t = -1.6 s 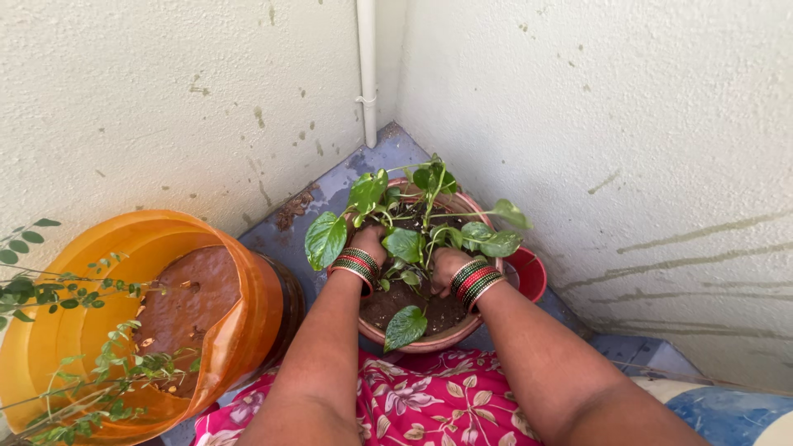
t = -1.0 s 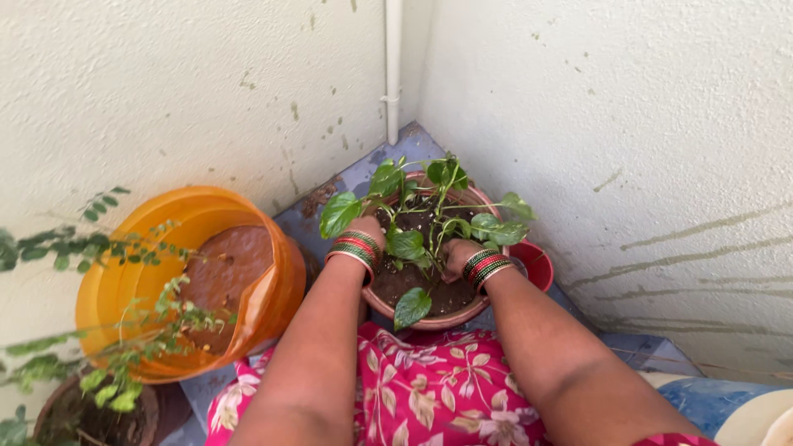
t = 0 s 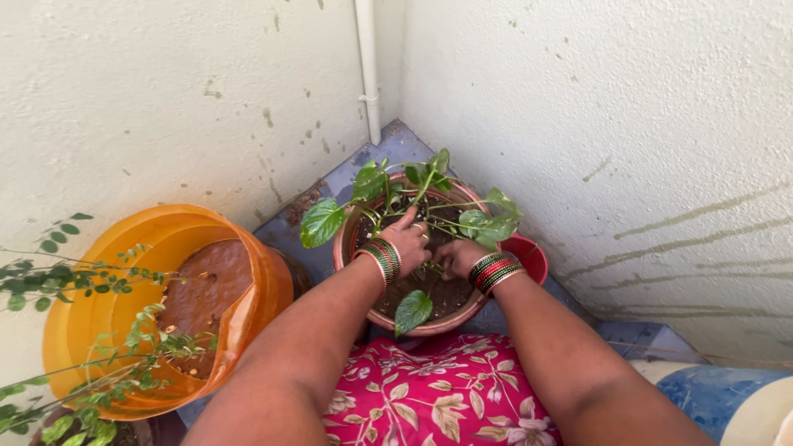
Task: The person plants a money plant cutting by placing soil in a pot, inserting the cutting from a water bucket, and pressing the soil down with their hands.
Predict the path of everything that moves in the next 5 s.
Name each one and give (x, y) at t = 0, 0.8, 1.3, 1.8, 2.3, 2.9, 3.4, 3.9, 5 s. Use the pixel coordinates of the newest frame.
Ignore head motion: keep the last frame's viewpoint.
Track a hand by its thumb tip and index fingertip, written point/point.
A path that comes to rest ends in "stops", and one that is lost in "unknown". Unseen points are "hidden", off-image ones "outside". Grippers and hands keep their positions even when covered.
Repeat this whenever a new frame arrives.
money plant cutting: (416, 213) (413, 216) (409, 215) (409, 212) (405, 213) (404, 215) (402, 215) (399, 213) (393, 216)
left hand: (416, 257)/(418, 255) (405, 273)/(403, 271) (399, 273)/(396, 271) (398, 274)/(397, 272) (398, 274)/(398, 272) (398, 275)/(397, 274) (397, 274)/(398, 274) (388, 271)/(388, 270) (383, 276)/(378, 276)
right hand: (448, 274)/(440, 263) (467, 241)/(462, 222) (471, 251)/(463, 239) (448, 256)/(452, 215) (452, 240)/(454, 224) (424, 264)/(428, 237) (428, 277)/(411, 268) (431, 261)/(409, 246) (442, 269)/(446, 261)

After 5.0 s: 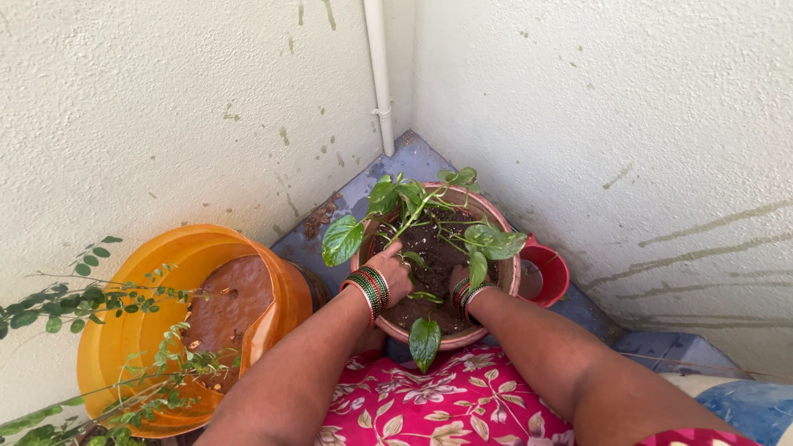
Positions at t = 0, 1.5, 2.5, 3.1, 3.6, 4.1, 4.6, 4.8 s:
left hand: (397, 289)/(393, 289) (395, 296)/(392, 295) (394, 296)/(389, 297) (392, 294)/(389, 294) (391, 293)/(386, 293) (430, 284)/(427, 270) (376, 259)/(373, 255) (387, 259)/(398, 246)
right hand: (458, 279)/(461, 270) (415, 262)/(395, 250) (417, 264)/(399, 254) (426, 251)/(412, 245) (434, 268)/(427, 262) (426, 274)/(422, 256) (437, 275)/(435, 257) (434, 276)/(431, 258)

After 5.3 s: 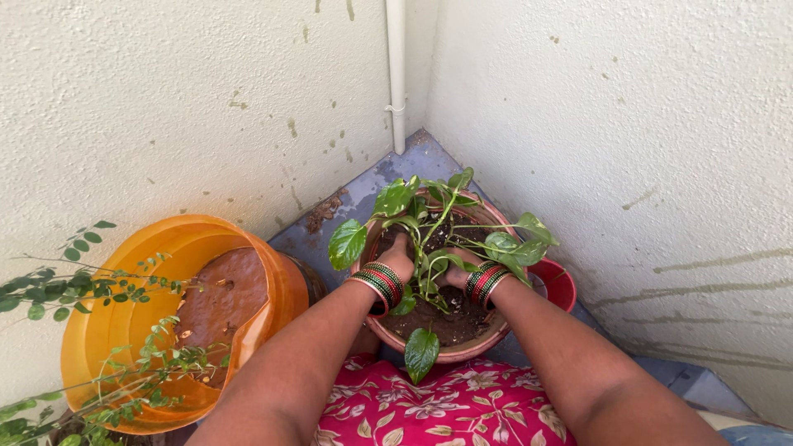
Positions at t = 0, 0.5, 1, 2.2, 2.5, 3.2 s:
left hand: (402, 259)/(405, 235) (416, 261)/(421, 238) (399, 277)/(414, 248) (390, 297)/(394, 275) (390, 292)/(403, 254) (385, 301)/(409, 244)
right hand: (436, 286)/(429, 270) (426, 285)/(425, 265) (433, 277)/(436, 259) (422, 286)/(403, 268) (443, 264)/(441, 263) (408, 252)/(379, 239)

